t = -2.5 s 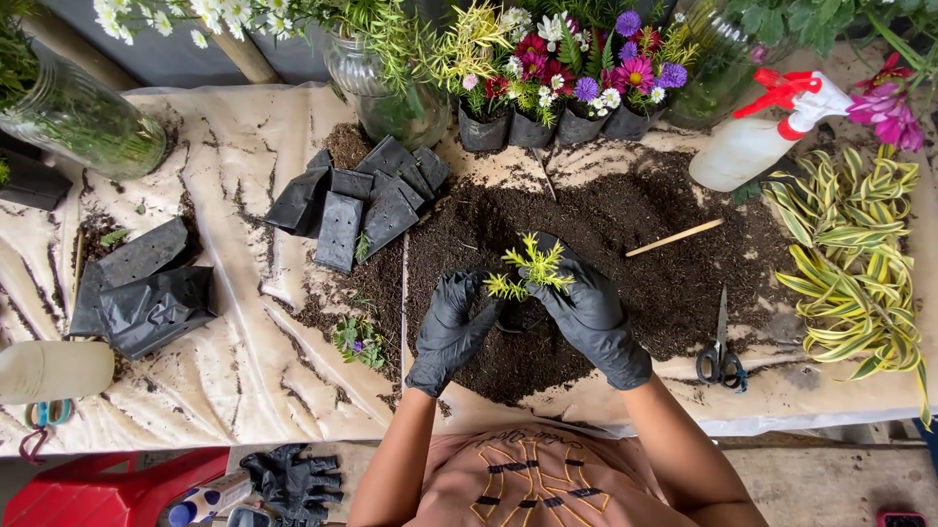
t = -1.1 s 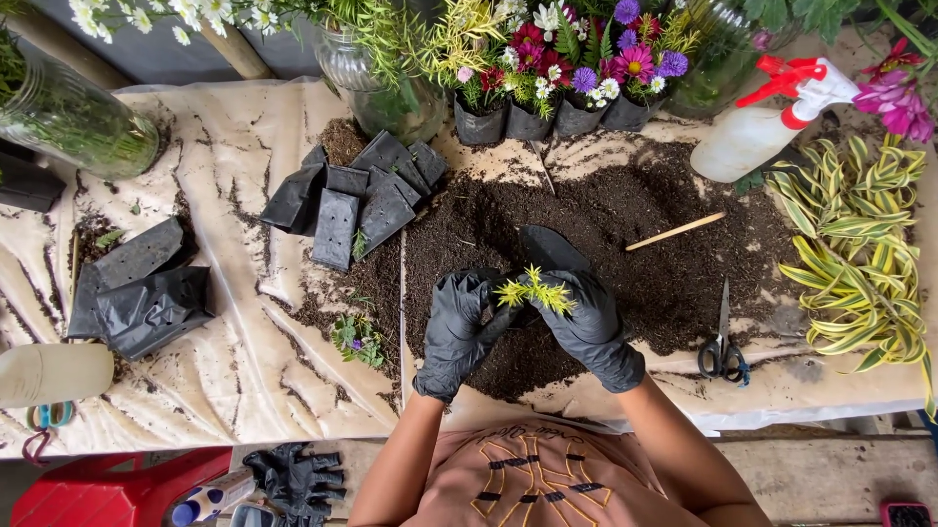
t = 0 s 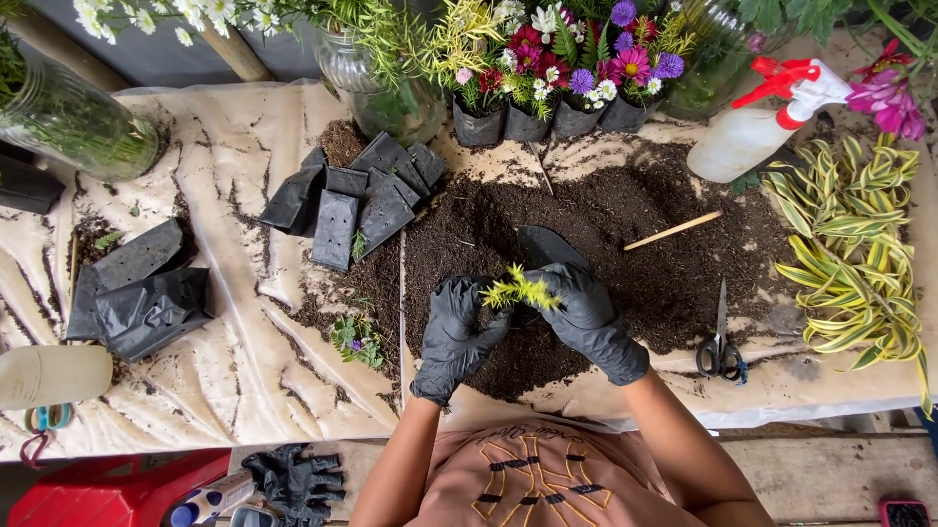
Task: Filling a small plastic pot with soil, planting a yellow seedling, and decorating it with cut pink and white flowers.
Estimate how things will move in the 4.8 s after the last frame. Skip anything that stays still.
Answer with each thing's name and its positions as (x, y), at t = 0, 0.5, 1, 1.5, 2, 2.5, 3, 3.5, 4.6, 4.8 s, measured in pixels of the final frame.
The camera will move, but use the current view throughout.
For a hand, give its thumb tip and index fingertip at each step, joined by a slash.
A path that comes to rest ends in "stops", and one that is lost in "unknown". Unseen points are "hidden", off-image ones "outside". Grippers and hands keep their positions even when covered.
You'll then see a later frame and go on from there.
scissors with black and blue handles: (721, 340) (721, 340) (721, 340) (721, 340) (723, 337) (730, 342) (785, 361) (718, 337) outside outside
pink cut flower: (888, 102) (888, 102) (888, 102) (888, 102) (888, 102) (888, 102) (888, 102) (888, 102) (827, 102) (846, 113)
left hand: (509, 311)/(486, 273) (504, 315)/(492, 283) (510, 314)/(492, 269) (523, 309)/(513, 278) (521, 307)/(506, 274) (527, 331)/(504, 279) (433, 287)/(440, 266) (441, 287)/(458, 268) (873, 9)/(848, 25) (935, 46)/(900, 0)
right hand: (524, 297)/(527, 272) (526, 301)/(538, 280) (568, 301)/(575, 286) (646, 323)/(646, 312) (705, 357)/(715, 360) (729, 360)/(742, 342) (786, 385)/(773, 336) (706, 377)/(692, 329) (912, 186)/(909, 158) (932, 185)/(930, 155)

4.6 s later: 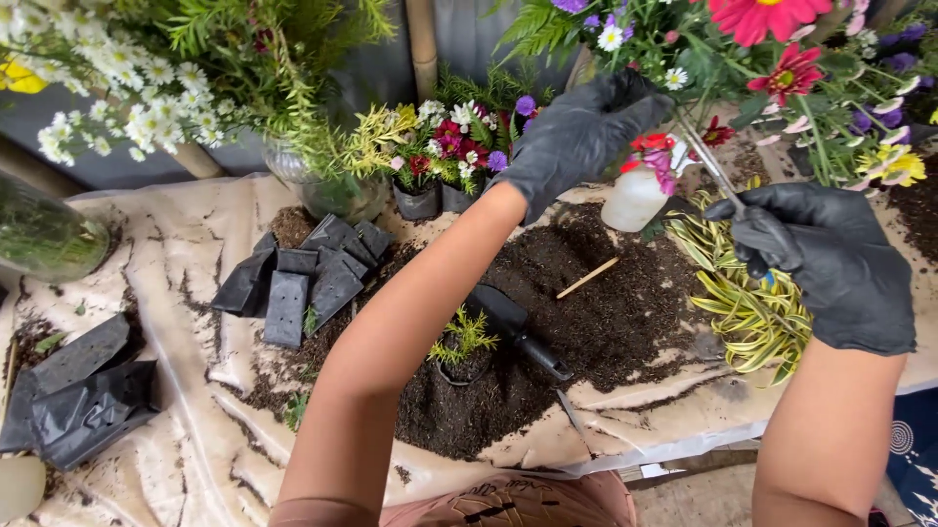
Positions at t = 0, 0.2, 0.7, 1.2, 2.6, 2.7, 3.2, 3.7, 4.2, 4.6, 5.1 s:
scissors with black and blue handles: (728, 193) (747, 191) (768, 143) (737, 144) (613, 361) stops
pink cut flower: (663, 168) (680, 174) hidden hidden (483, 385) (488, 392) (512, 387) (513, 360) (508, 355) (498, 359) (493, 359)
left hand: (661, 108)/(659, 115) (712, 128)/(686, 99) (672, 102)/(664, 96) (637, 88)/(637, 101) (459, 383)/(465, 365) (465, 383)/(473, 369) (489, 411)/(480, 395) (465, 393)/(422, 359) (479, 384)/(440, 327) stops
right hand: (737, 226)/(733, 204) (751, 223)/(746, 201) (810, 168)/(776, 154) (733, 182)/(735, 155) (494, 395)/(489, 364) (499, 371)/(494, 358) (503, 380)/(505, 372) (515, 355)/(519, 340) (510, 347)/(512, 340) (486, 359)/(501, 343) (482, 365)/(503, 340)

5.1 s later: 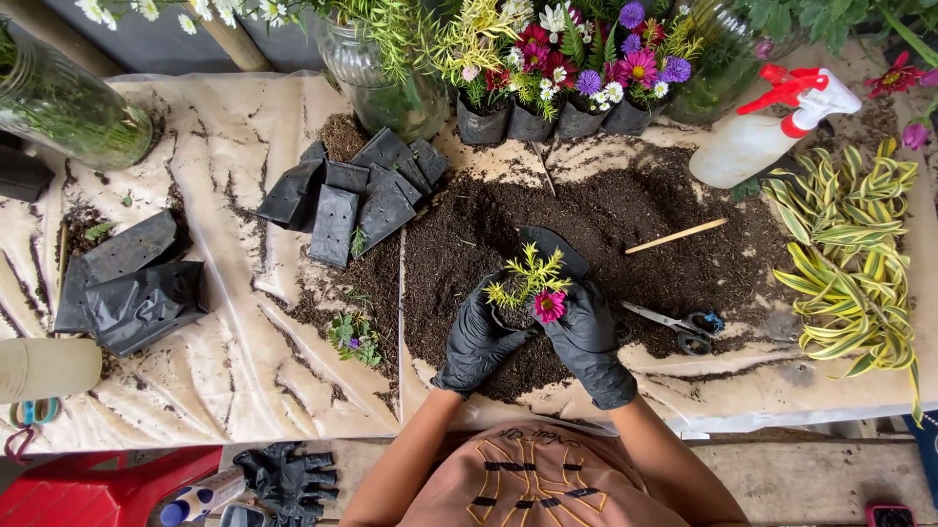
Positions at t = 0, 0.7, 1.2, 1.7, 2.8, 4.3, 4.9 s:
pink cut flower: (548, 306) (552, 312) (555, 312) (553, 307) (533, 291) (541, 299) (541, 299)
left hand: (541, 328)/(502, 268) (539, 327)/(503, 265) (528, 335)/(476, 293) (517, 328)/(487, 279) (511, 328)/(485, 283) (495, 318)/(485, 278) (479, 304)/(479, 276)
right hand: (531, 309)/(557, 286) (547, 314)/(560, 292) (674, 335)/(683, 323) (560, 298)/(564, 288) (554, 303)/(555, 282) (686, 332)/(681, 323) (684, 346)/(688, 324)

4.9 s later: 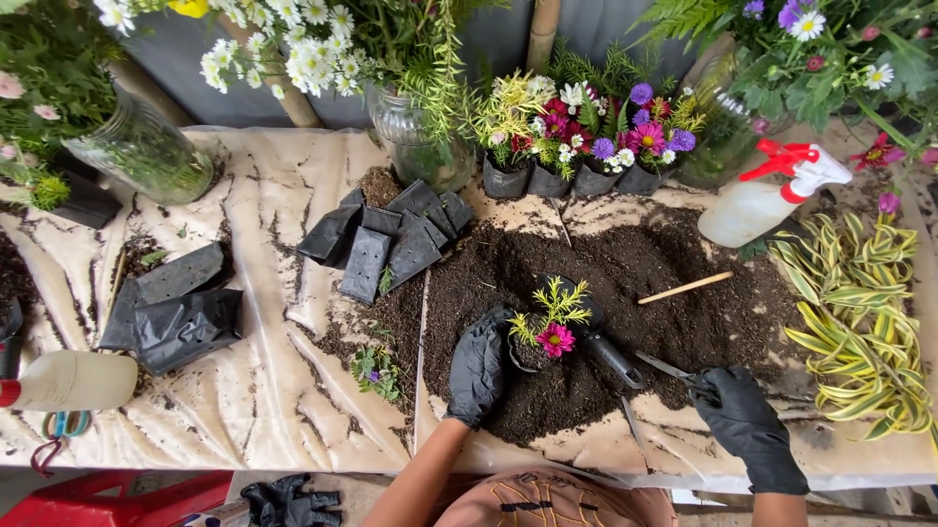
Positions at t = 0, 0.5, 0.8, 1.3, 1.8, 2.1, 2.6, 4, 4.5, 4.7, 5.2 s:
scissors with black and blue handles: (686, 378) (695, 377) (719, 374) (691, 346) (658, 356) (637, 355) (598, 345) (603, 358) (597, 349) (545, 308) (426, 129)
white cut flower: hidden hidden hidden hidden hidden hidden outside outside (335, 49) (332, 78) (340, 107)
left hand: (495, 344)/(495, 319) (495, 347)/(496, 318) (492, 348)/(491, 322) (429, 261)/(420, 212) outside outside outside outside (329, 79)/(356, 16) (328, 103)/(358, 38) (324, 126)/(355, 71)
right hand: (696, 401)/(700, 379) (728, 397)/(704, 369) (749, 399)/(732, 369) (689, 380)/(697, 332) (674, 388)/(670, 341) (648, 389)/(644, 347) (635, 350)/(613, 334) (631, 366)/(612, 345) (629, 370)/(605, 341) (591, 342)/(553, 317) (466, 145)/(442, 140)

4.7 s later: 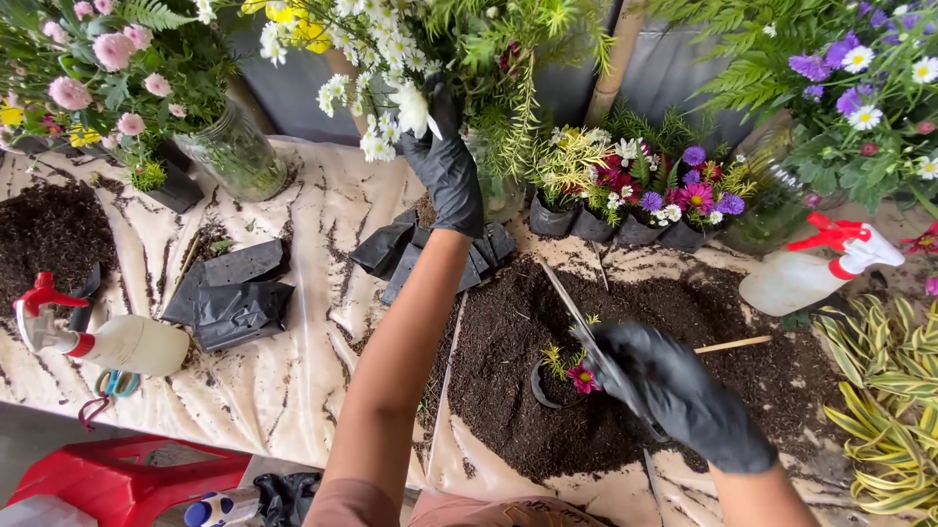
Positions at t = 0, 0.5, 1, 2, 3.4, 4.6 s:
scissors with black and blue handles: (589, 337) (493, 160) (509, 146) (514, 143) (519, 125) (588, 253)
white cut flower: (413, 110) (415, 135) (410, 135) (409, 134) (408, 135) (400, 228)
left hand: (405, 131)/(441, 79) (399, 150)/(433, 106) (396, 145)/(426, 110) (406, 132)/(416, 110) (433, 116)/(421, 100) (436, 214)/(449, 218)
right hand: (627, 378)/(591, 350) (532, 182)/(509, 175) (535, 166)/(521, 156) (532, 155)/(525, 161) (539, 137)/(528, 128) (606, 257)/(576, 276)

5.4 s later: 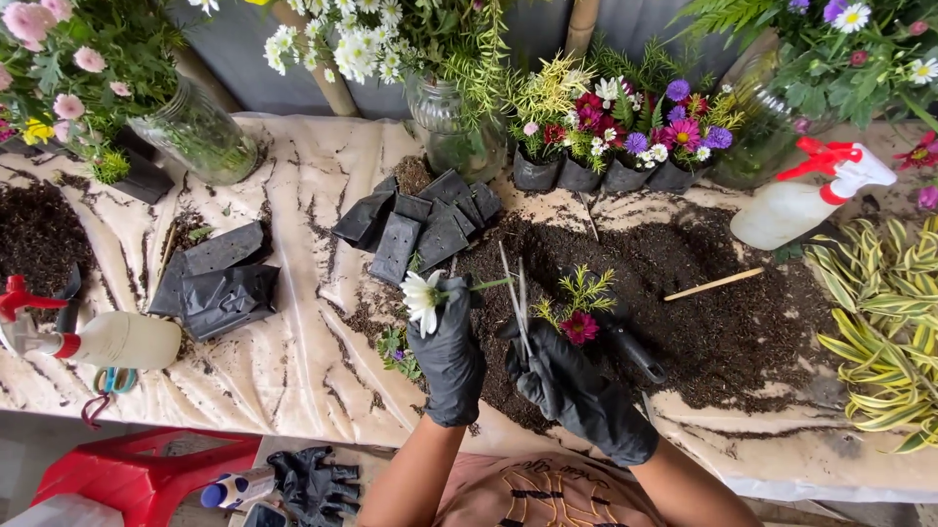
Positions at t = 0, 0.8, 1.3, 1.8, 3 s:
scissors with black and blue handles: (523, 325) (429, 348) (541, 420) (740, 392) (744, 388)
white cut flower: (422, 300) (352, 368) (404, 355) (545, 360) (546, 338)
left hand: (461, 290)/(459, 283) (388, 342)/(393, 348) (426, 347)/(426, 334) (527, 350)/(542, 332) (551, 343)/(539, 336)
right hand: (548, 349)/(537, 341) (447, 363)/(430, 368) (566, 446)/(539, 416) (760, 417)/(750, 394) (602, 364)/(627, 343)

